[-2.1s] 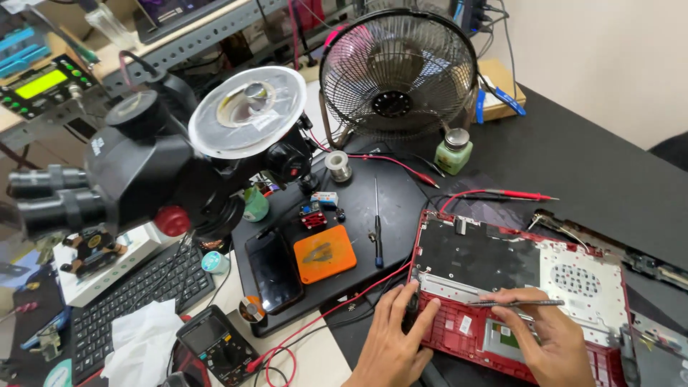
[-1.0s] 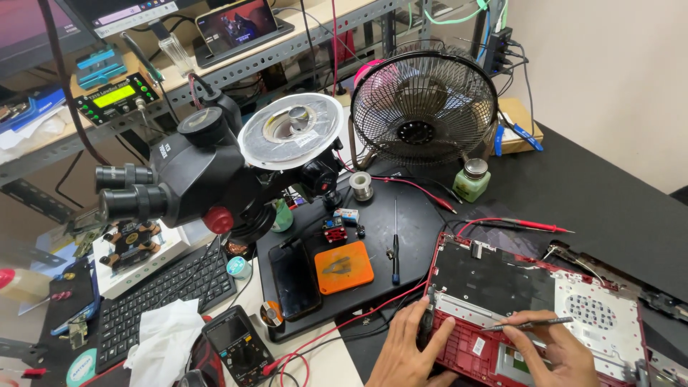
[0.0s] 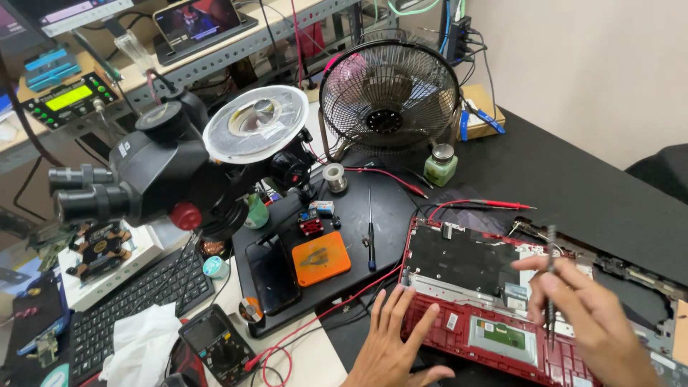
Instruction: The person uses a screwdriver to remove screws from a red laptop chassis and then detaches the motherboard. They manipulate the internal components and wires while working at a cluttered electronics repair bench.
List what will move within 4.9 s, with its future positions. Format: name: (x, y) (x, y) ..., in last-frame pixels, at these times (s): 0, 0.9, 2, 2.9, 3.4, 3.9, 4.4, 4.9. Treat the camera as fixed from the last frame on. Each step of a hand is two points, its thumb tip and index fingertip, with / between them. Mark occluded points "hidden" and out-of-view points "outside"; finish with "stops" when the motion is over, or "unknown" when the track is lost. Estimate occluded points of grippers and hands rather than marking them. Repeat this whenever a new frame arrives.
red laptop chassis with keyboard plate: (500, 301) (500, 301) (499, 290) (488, 290) (490, 296) (493, 289) (488, 292) (487, 289)
thin metal screwdriver tool: (550, 285) (656, 330) (632, 334) (619, 334) (621, 342) (618, 346) hidden hidden
left hand: (451, 376)/(433, 310) (526, 360)/(524, 314) (593, 374)/(599, 318) (586, 378)/(587, 328) (591, 383)/(587, 332) (543, 335)/(556, 321) (526, 333)/(549, 320) (541, 324)/(552, 313)
right hand: (556, 286)/(533, 273) (629, 328)/(620, 322) (610, 332)/(585, 321) (599, 333)/(579, 322) (597, 339)/(584, 330) (584, 339)/(590, 323) (589, 358)/(575, 334) (588, 356)/(572, 335)

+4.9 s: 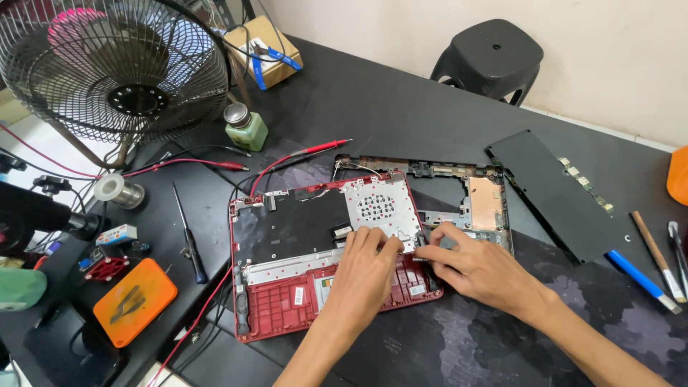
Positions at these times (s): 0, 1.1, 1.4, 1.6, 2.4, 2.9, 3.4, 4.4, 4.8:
thin metal screwdriver tool: hidden hidden hidden hidden (429, 222) (425, 236) stops
left hand: (391, 262)/(396, 247) (363, 270)/(367, 259) (375, 258)/(369, 254) (374, 258)/(368, 253) (349, 276)/(361, 254) (350, 283)/(366, 257) stops
right hand: (436, 270)/(420, 257) (437, 278)/(401, 258) (435, 278)/(396, 257) (430, 278)/(388, 255) (422, 235)/(408, 217) (425, 242)/(425, 231) (422, 245)/(422, 236) stops

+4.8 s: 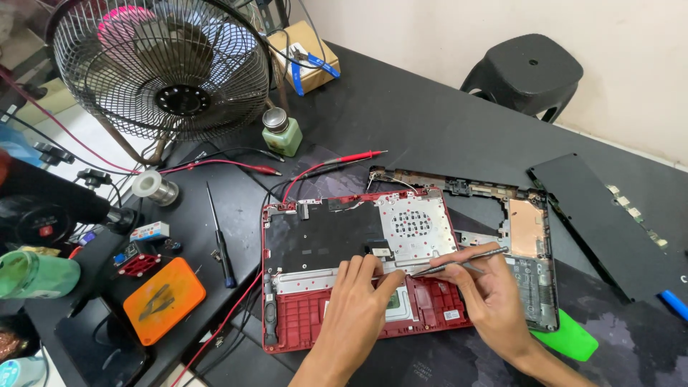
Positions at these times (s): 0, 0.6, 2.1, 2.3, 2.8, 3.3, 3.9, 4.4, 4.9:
red laptop chassis with keyboard plate: (365, 269) (368, 271) (369, 272) (369, 271) (372, 270) (383, 273) (392, 260) stops
thin metal screwdriver tool: (458, 261) (465, 258) (445, 283) (448, 283) (445, 286) hidden hidden hidden hidden
left hand: (381, 295)/(398, 272) (360, 292)/(375, 277) (376, 292)/(382, 280) (378, 292)/(382, 281) (383, 290)/(385, 280) (395, 294)/(392, 288) (400, 292)/(395, 287) stops
right hand: (454, 269)/(456, 258) (457, 265)/(457, 254) (437, 288)/(440, 278) (437, 288)/(441, 277) (437, 291)/(439, 278) (447, 315)/(444, 301) (441, 290)/(422, 264) stops

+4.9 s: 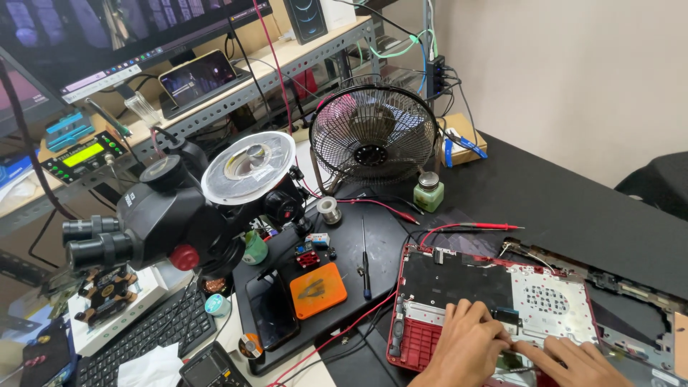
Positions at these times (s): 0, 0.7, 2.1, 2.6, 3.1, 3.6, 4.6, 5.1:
left hand: (503, 346)/(502, 340) (503, 346)/(503, 338) (496, 337)/(498, 329) (470, 336)/(487, 323) (470, 335)/(486, 325) (474, 341)/(485, 335) (472, 336)/(492, 327) (475, 343)/(498, 337)
right hand: (542, 374)/(522, 339) (541, 375)/(521, 335) outside/(518, 332) outside/(512, 329) outside/(515, 333) (532, 383)/(517, 334) outside/(513, 331) outside/(513, 333)

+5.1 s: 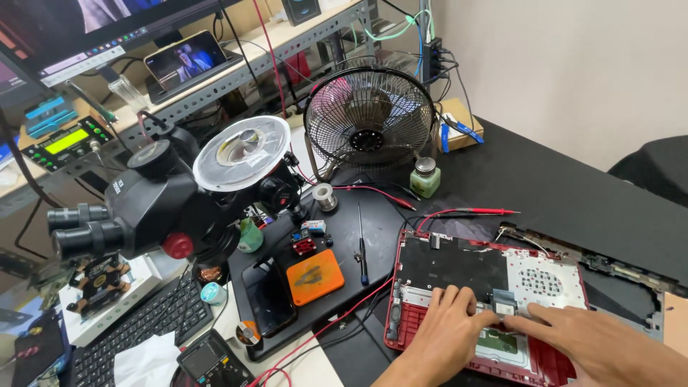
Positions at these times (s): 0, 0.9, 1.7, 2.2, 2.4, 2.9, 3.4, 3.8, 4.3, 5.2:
left hand: (473, 327)/(495, 320) (455, 325)/(472, 300) (436, 312)/(451, 294) (437, 316)/(447, 299) (443, 317)/(451, 301) (445, 318)/(446, 311) (442, 325)/(448, 313) (441, 330)/(449, 314) (439, 334)/(443, 321) (404, 296)/(406, 283)
right hand: outside/(509, 317) (526, 379)/(500, 304) (499, 373)/(473, 298) (480, 369)/(466, 296) (477, 372)/(460, 296) (470, 372)/(473, 304) (477, 377)/(466, 303) (475, 377)/(463, 305) (473, 374)/(461, 303) (465, 362)/(445, 296)

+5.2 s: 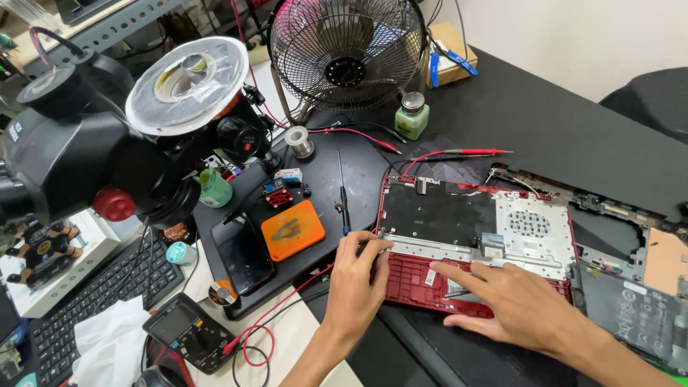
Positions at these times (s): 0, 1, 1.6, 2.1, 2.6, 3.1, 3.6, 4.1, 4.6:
red laptop chassis with keyboard plate: (475, 253) (482, 257) (477, 262) (484, 266) (482, 265) (487, 257) (458, 313) (391, 336) (388, 334)
thin metal screwdriver tool: hidden hidden (504, 258) (625, 241) (614, 245) (603, 237) (586, 270) (482, 273) (483, 281)
left hand: (386, 258)/(387, 244) (400, 268)/(407, 256) (382, 270)/(375, 253) (378, 262)/(367, 243) (385, 248)/(376, 230) (391, 257)/(382, 240) (361, 326)/(344, 305) (312, 347)/(287, 348) (316, 347)/(288, 344)
right hand: (450, 322)/(429, 255) (445, 329)/(432, 262) (494, 271)/(502, 259) (600, 238)/(613, 238) (585, 247)/(590, 243) (575, 241)/(583, 237) (550, 273)/(562, 262) (458, 283)/(473, 267) (466, 287)/(473, 269)

